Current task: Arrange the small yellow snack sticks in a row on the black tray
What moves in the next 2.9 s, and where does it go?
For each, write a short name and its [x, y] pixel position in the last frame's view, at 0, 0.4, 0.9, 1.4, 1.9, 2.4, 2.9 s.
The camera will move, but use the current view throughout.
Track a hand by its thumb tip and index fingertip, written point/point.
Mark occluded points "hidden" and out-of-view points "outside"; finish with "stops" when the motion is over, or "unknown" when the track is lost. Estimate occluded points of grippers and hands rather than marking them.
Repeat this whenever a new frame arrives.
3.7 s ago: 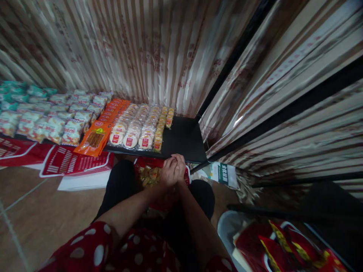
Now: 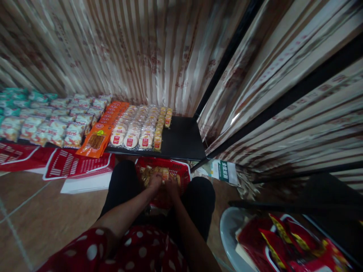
small yellow snack packet: [165, 175] [167, 174] [172, 170] [174, 162] [174, 152] [173, 146] [172, 143]
left hand: [160, 176]/[162, 177] [161, 176]/[163, 175] [166, 173]/[168, 174] [167, 167]/[170, 165] [168, 158]/[171, 154] [171, 153]/[172, 148] [172, 149]/[171, 144]
right hand: [168, 181]/[166, 179] [169, 179]/[166, 178] [173, 177]/[172, 175] [175, 169]/[175, 165] [175, 159]/[175, 155] [175, 153]/[176, 149] [174, 149]/[174, 146]

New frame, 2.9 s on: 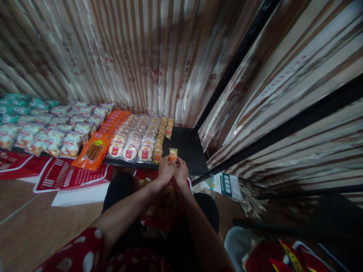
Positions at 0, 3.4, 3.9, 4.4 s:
small yellow snack packet: [172, 156] [168, 138] stops
right hand: [174, 163]/[174, 159] [170, 143]/[171, 141] [171, 144]/[170, 142] [172, 145]/[171, 142]

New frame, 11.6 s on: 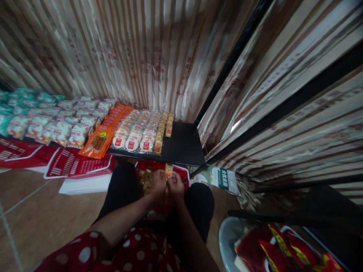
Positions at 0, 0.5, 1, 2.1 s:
small yellow snack packet: [168, 172] [171, 161] [172, 150] [172, 146]
left hand: [162, 174]/[165, 174] [165, 167]/[168, 163] [167, 157]/[170, 152] [172, 152]/[171, 147]
right hand: [169, 176]/[170, 172] [171, 165]/[172, 162] [173, 155]/[174, 151] [173, 152]/[173, 147]

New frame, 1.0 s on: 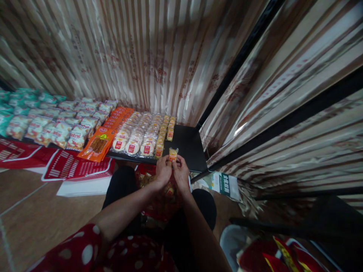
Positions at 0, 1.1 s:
left hand: [168, 162]/[171, 157] [173, 157]/[172, 152]

